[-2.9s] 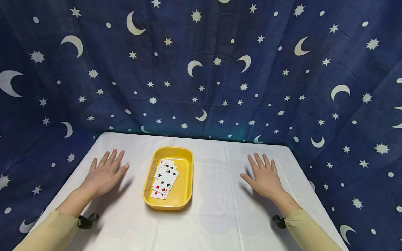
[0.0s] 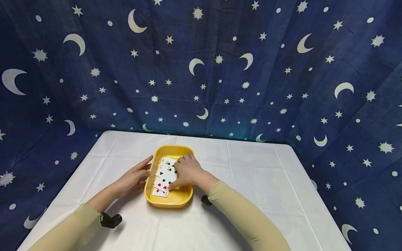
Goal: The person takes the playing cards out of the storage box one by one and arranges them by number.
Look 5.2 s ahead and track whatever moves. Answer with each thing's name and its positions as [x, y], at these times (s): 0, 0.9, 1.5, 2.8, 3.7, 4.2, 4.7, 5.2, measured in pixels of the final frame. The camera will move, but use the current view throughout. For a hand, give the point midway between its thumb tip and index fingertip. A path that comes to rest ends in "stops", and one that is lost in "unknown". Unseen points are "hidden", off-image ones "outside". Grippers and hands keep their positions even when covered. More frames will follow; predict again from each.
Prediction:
four of spades card: [170, 176] [169, 176] [169, 175] [221, 158] [226, 169] stops
right hand: [173, 179] [173, 181] [173, 176] [225, 160] [228, 170] stops

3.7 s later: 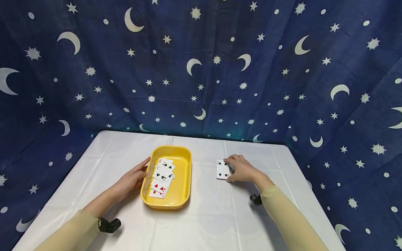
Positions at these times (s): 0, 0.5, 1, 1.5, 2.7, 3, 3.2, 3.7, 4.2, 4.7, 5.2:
right hand: [226, 171] [225, 173] [225, 173] [225, 173] [209, 158] [191, 159] [181, 162] [167, 170] [167, 177] stops

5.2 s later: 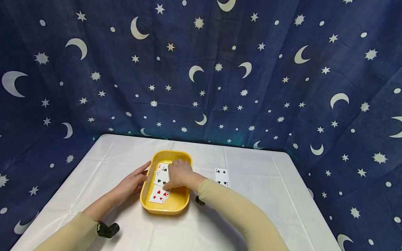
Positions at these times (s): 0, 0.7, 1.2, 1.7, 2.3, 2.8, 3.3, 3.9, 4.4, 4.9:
four of clubs card: [164, 176] [166, 174] [181, 166] [211, 162] [233, 169] [239, 177] stops
right hand: [168, 181] [170, 177] [184, 168] [214, 163] [236, 170] [242, 178] stops

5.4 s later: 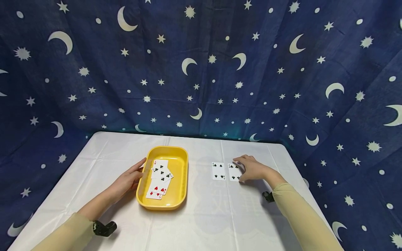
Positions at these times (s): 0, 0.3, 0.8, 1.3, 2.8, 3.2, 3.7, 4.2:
right hand: [238, 171] [233, 165] [216, 160] [188, 159] [165, 174] [165, 177] stops

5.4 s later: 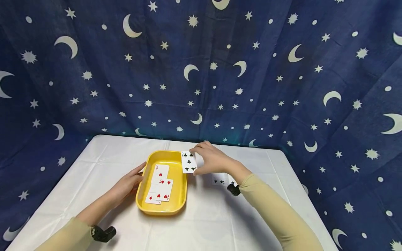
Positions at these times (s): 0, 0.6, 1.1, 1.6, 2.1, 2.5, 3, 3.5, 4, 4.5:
five of clubs card: [189, 162] [211, 171] [220, 187] [222, 197] stops
right hand: [192, 163] [214, 172] [223, 188] [225, 199] [225, 201] [225, 201] [225, 201] [225, 201] [225, 197] [209, 185]

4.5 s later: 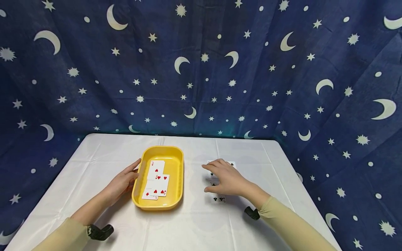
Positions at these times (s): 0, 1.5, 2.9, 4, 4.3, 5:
four of hearts card: [161, 185] [159, 185] [160, 183] [180, 166] [194, 161] [228, 157]
right hand: [204, 179] [164, 189] [164, 188] [183, 167] [198, 162] [233, 158]

